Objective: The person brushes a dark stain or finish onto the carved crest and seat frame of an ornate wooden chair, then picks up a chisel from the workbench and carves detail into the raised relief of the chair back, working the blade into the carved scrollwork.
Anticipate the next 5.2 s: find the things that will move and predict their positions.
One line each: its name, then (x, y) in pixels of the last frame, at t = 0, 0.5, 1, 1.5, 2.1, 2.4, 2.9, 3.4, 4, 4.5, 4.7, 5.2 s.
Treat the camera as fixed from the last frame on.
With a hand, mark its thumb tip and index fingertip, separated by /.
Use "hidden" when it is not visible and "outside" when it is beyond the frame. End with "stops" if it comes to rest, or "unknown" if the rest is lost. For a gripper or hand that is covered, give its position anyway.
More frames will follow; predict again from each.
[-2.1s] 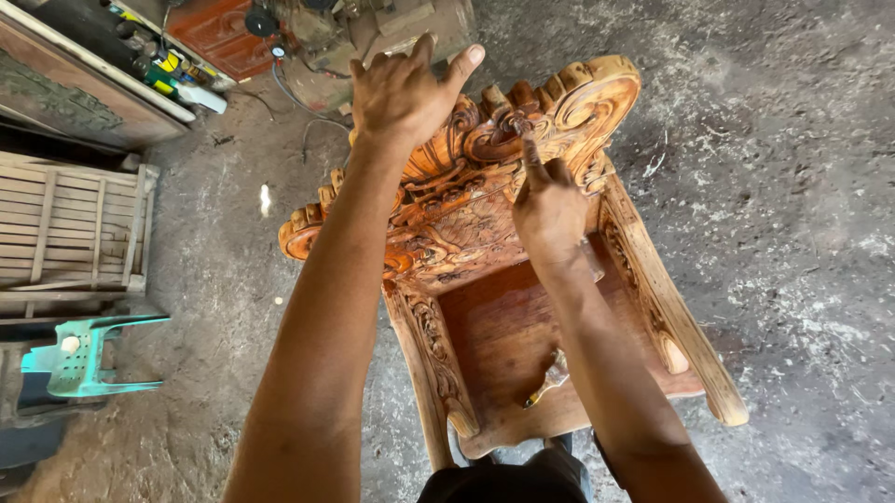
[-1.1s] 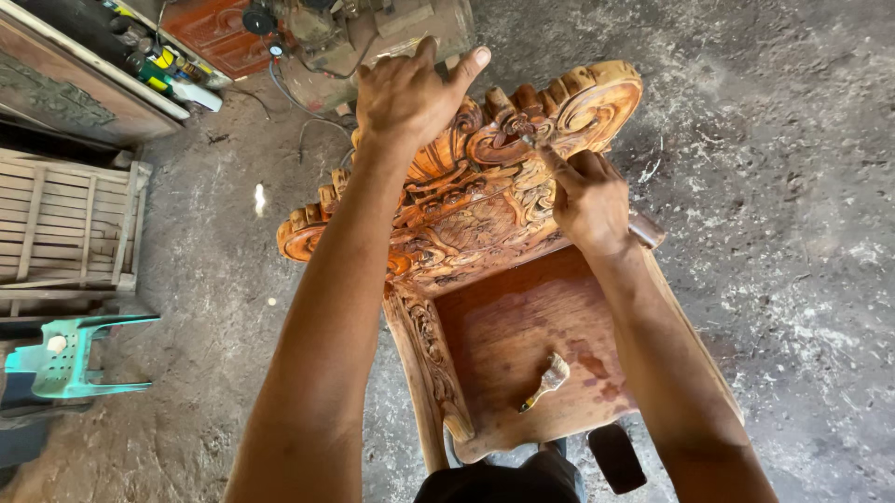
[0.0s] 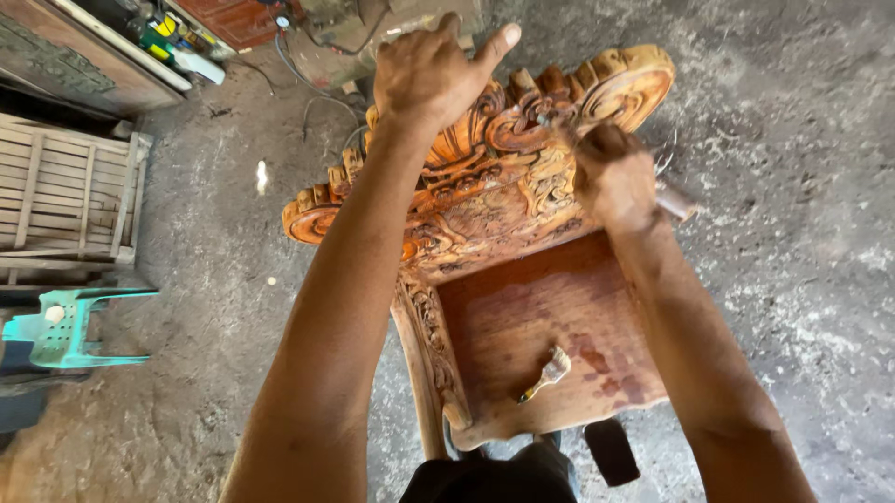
metal chisel: (622, 168) (586, 194) (539, 209) (521, 205) (554, 194) (613, 174) (586, 179) (630, 151) (592, 185) (586, 185) (589, 181) (588, 175)
left hand: (506, 37)/(445, 19) (508, 36)/(444, 21) (502, 40)/(441, 22) (501, 39)/(436, 25) (504, 36)/(438, 18) (512, 36)/(442, 22) (515, 35)/(445, 30) (511, 37)/(442, 14) (504, 39)/(438, 34) (508, 38)/(443, 48) (513, 34)/(446, 38) (509, 39)/(448, 73)
right hand: (598, 147)/(560, 120) (563, 160)/(546, 129) (539, 167)/(535, 141) (531, 166)/(530, 136) (545, 165)/(539, 129) (578, 148)/(555, 122) (563, 147)/(549, 122) (598, 127)/(546, 98) (574, 152)/(570, 124) (563, 149)/(559, 124) (576, 144)/(570, 120) (579, 142)/(575, 110)

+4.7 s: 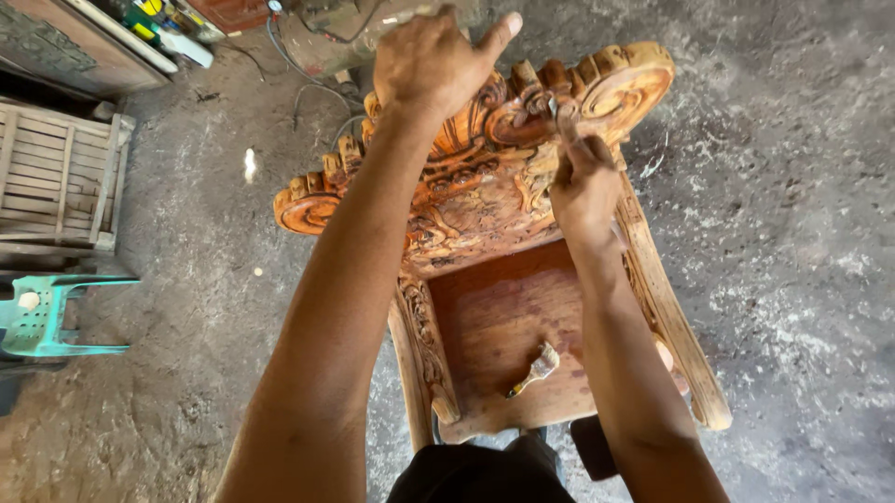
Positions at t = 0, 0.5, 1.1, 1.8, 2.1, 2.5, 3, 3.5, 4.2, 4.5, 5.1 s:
metal chisel: (585, 179) (584, 173) (593, 180) (597, 179) (596, 192) (561, 191) (518, 214) (569, 168) (553, 177) (554, 178) (561, 188)
left hand: (514, 25)/(445, 28) (510, 31)/(446, 64) (512, 25)/(443, 47) (510, 26)/(443, 56) (509, 21)/(449, 59) stops
right hand: (573, 142)/(568, 116) (577, 139)/(573, 107) (582, 140)/(576, 115) (581, 139)/(566, 113) (569, 156)/(546, 129) (538, 143)/(536, 114) (525, 159)/(520, 125) (547, 143)/(532, 113) (528, 142)/(520, 112) (538, 147)/(519, 115) (549, 149)/(546, 124)

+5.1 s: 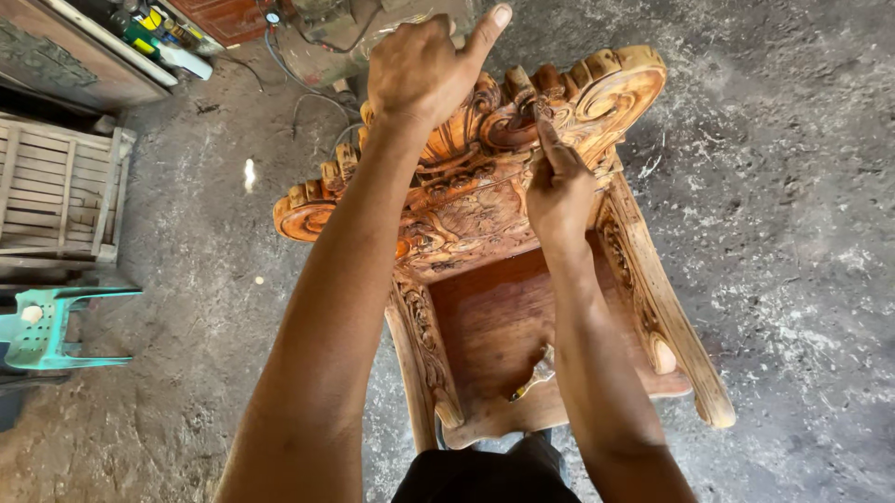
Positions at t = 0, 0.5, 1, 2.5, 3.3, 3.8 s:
metal chisel: (558, 190) (575, 182) (564, 203) (570, 183) (529, 222) (544, 220)
right hand: (545, 152)/(541, 128) (559, 144)/(543, 118) (543, 165)/(521, 139) (562, 153)/(552, 133) (527, 172)/(521, 144) (548, 173)/(542, 148)

